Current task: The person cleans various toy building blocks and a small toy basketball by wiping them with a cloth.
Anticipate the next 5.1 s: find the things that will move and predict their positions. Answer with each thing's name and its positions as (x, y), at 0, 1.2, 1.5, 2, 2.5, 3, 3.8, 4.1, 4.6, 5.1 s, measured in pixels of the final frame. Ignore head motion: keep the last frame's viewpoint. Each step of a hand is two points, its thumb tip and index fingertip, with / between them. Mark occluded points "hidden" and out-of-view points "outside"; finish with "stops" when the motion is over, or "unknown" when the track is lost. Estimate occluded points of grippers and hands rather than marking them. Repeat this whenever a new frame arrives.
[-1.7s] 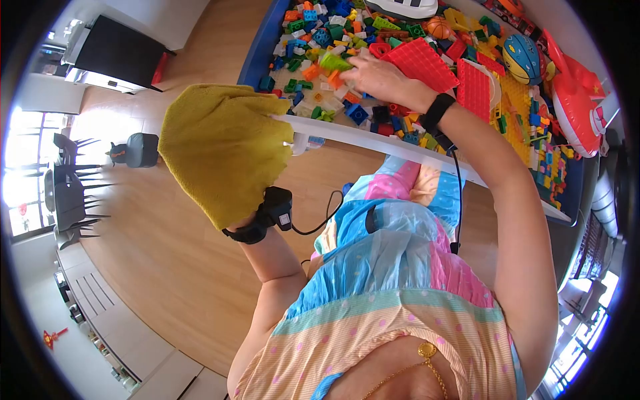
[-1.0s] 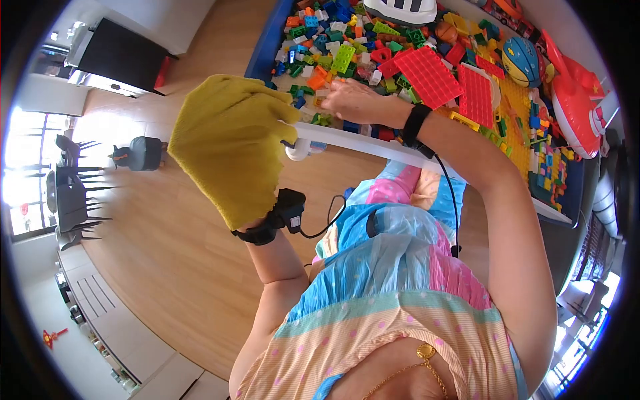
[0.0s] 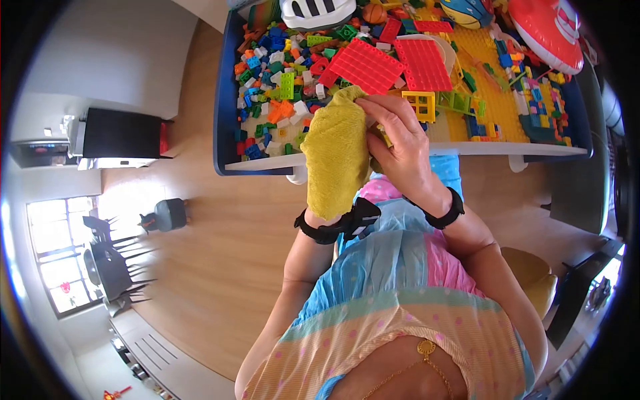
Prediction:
yellow cloth: (335, 152) (347, 147) (358, 145) (353, 145) (351, 149) (356, 150) (343, 147) (343, 148) (341, 152) (346, 150)
white square block: hidden (383, 116) (391, 104) (385, 112) (384, 115) (379, 119) (371, 125) (384, 118) stops
left hand: (368, 145)/(367, 114) (387, 145)/(379, 107) (406, 140)/(403, 105) (396, 135)/(387, 106) (401, 139)/(388, 109) (378, 140)/(376, 109) (384, 132)/(367, 109) (384, 133)/(365, 109) (388, 142)/(375, 118) (391, 144)/(378, 117)
right hand: (372, 134)/(363, 104) (384, 139)/(389, 96) (392, 122)/(397, 91) (389, 127)/(393, 102) (388, 127)/(391, 102) (397, 133)/(391, 107) (380, 137)/(376, 112) (390, 131)/(383, 104) (381, 139)/(380, 105) (383, 139)/(387, 101)

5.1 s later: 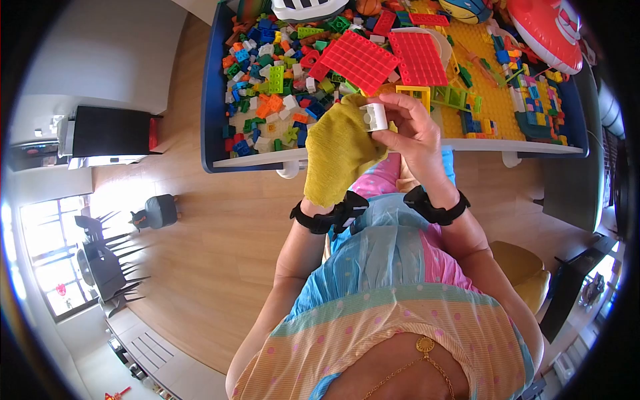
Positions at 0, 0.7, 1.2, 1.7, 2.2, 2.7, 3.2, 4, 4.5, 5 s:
yellow cloth: (338, 148) (345, 144) (326, 146) (323, 150) (298, 150) (221, 165) (188, 194) (269, 165) (315, 167) (344, 166)
white square block: (374, 117) (372, 114) (371, 112) (364, 112) (328, 105) (307, 75) (312, 49) stops
white square block: hidden hidden hidden hidden hidden hidden hidden (287, 120) (356, 136) (387, 130)
left hand: (385, 142)/(372, 114) (369, 133)/(360, 115) (374, 142)/(354, 108) (361, 137)/(346, 105) (325, 143)/(306, 117) (208, 155)/(216, 134) (198, 166)/(187, 164) (303, 150)/(286, 122) (357, 164)/(347, 134) (396, 160)/(384, 116)
right hand: (377, 137)/(382, 97) (375, 142)/(385, 95) (365, 135)/(367, 100) (356, 128)/(343, 103) (310, 130)/(293, 107) (287, 90)/(280, 75) (283, 102)/(273, 96) (295, 136)/(279, 106) (370, 142)/(350, 108) (388, 149)/(392, 120)

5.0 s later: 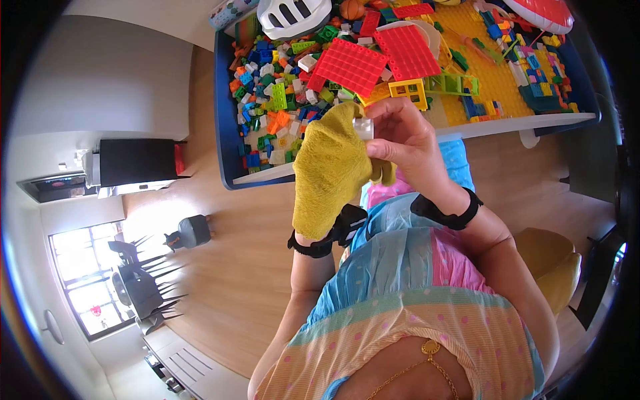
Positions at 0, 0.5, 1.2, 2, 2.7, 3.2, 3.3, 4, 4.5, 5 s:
yellow cloth: (332, 168) (339, 166) (339, 164) (347, 162) (337, 162) (334, 164) (335, 164) (349, 162) (341, 160) (339, 162)
white square block: (363, 128) (370, 124) (366, 128) (368, 127) (369, 127) (368, 132) (369, 133) (377, 132) stops
left hand: (382, 156)/(363, 116) (394, 151)/(372, 116) (383, 151)/(363, 119) (374, 154)/(368, 123) (376, 159)/(363, 126) (373, 154)/(363, 113) (374, 154)/(366, 112) (383, 159)/(381, 119) (372, 157)/(367, 127) (376, 157)/(368, 129)
right hand: (366, 146)/(366, 118) (370, 139)/(372, 115) (371, 139)/(371, 117) (383, 138)/(376, 108) (369, 149)/(375, 112) (368, 150)/(367, 115) (371, 148)/(367, 116) (384, 143)/(375, 118) (384, 146)/(374, 117) (384, 151)/(369, 117)

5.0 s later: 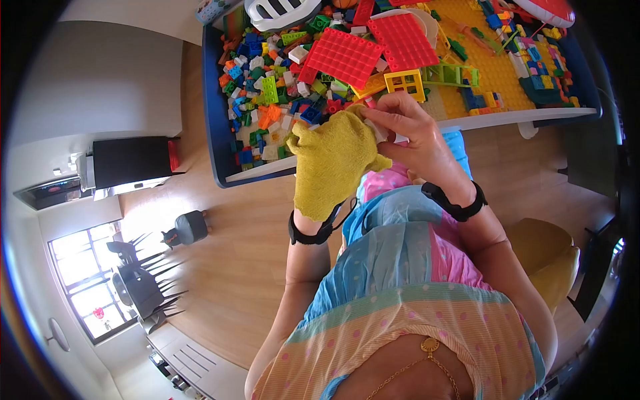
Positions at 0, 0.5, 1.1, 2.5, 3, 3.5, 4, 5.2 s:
yellow cloth: (333, 160) (341, 151) (338, 159) (343, 167) (350, 158) (352, 154) (339, 150) (349, 158)
white square block: (376, 129) (385, 116) (386, 119) (391, 130) (388, 125) (384, 122) (381, 120) (379, 125)
left hand: (372, 154)/(363, 125) (398, 153)/(376, 106) (377, 148)/(370, 124) (375, 156)/(376, 143) (391, 146)/(377, 118) (385, 157)/(372, 117) (383, 139)/(363, 108) (384, 149)/(383, 113)
right hand: (381, 148)/(364, 113) (381, 135)/(379, 96) (382, 134)/(376, 100) (391, 118)/(367, 117) (391, 117)/(376, 101) (391, 114)/(387, 105) (394, 111)/(382, 102) (385, 136)/(390, 105)

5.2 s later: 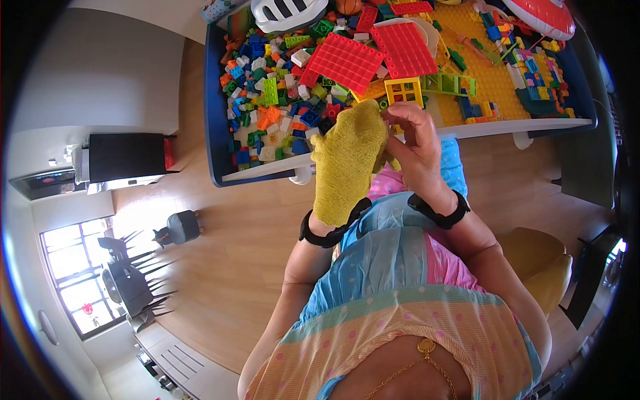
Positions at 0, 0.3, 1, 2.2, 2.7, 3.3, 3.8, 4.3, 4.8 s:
yellow cloth: (348, 160) (346, 160) (340, 157) (306, 159) (229, 173) (186, 200) (230, 179) (275, 165) (289, 162)
white square block: (381, 127) (381, 127) (379, 122) (365, 117) (340, 81) (291, 42) stops
blue curved block: hidden hidden hidden (266, 134) (266, 134) (266, 134) (258, 110) (285, 112) (322, 117)
left hand: (383, 152)/(383, 117) (382, 146)/(371, 111) (377, 150)/(363, 113) (344, 156)/(327, 125) (234, 155)/(228, 138) (205, 186)/(198, 190) (250, 161)/(246, 155) (312, 158)/(292, 123) (330, 142)/(315, 110)
right hand: (384, 139)/(391, 110) (380, 140)/(392, 110) (389, 126)/(387, 105) (342, 143)/(337, 110) (320, 98)/(315, 79) (313, 117)/(299, 107) (272, 108)/(265, 100) (302, 135)/(290, 106) (329, 136)/(323, 105)

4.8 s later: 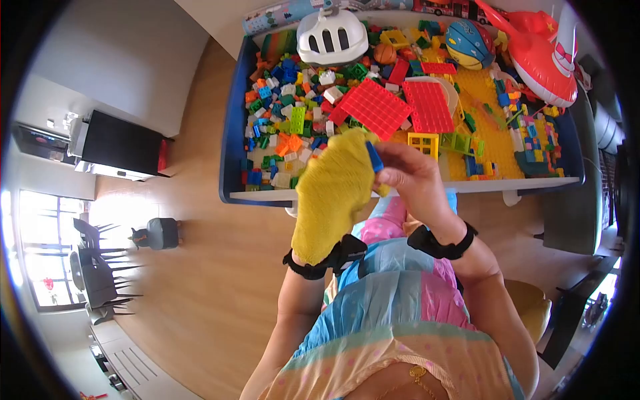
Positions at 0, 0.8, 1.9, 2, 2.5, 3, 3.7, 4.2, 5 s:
yellow cloth: (335, 192) (349, 189) (365, 180) (364, 178) (363, 188) (367, 195) (370, 197) (337, 208) (294, 191)
blue curved block: (374, 157) (394, 175) (409, 151) (412, 146) (405, 153) (410, 158) (409, 167) (371, 182) (305, 155)
left hand: (376, 181)/(370, 150) (376, 166)/(374, 143) (408, 174)/(401, 137) (409, 175)/(395, 137) (408, 198)/(397, 164) (411, 181)/(406, 151) (409, 200)/(408, 169) (387, 200)/(370, 170) (325, 174)/(306, 157)
right hand: (378, 175)/(373, 147) (408, 183)/(404, 153) (424, 147)/(419, 140) (429, 141)/(420, 141) (418, 148)/(406, 162) (417, 160)/(412, 153) (411, 161)/(408, 175) (374, 177)/(368, 171) (313, 137)/(313, 148)

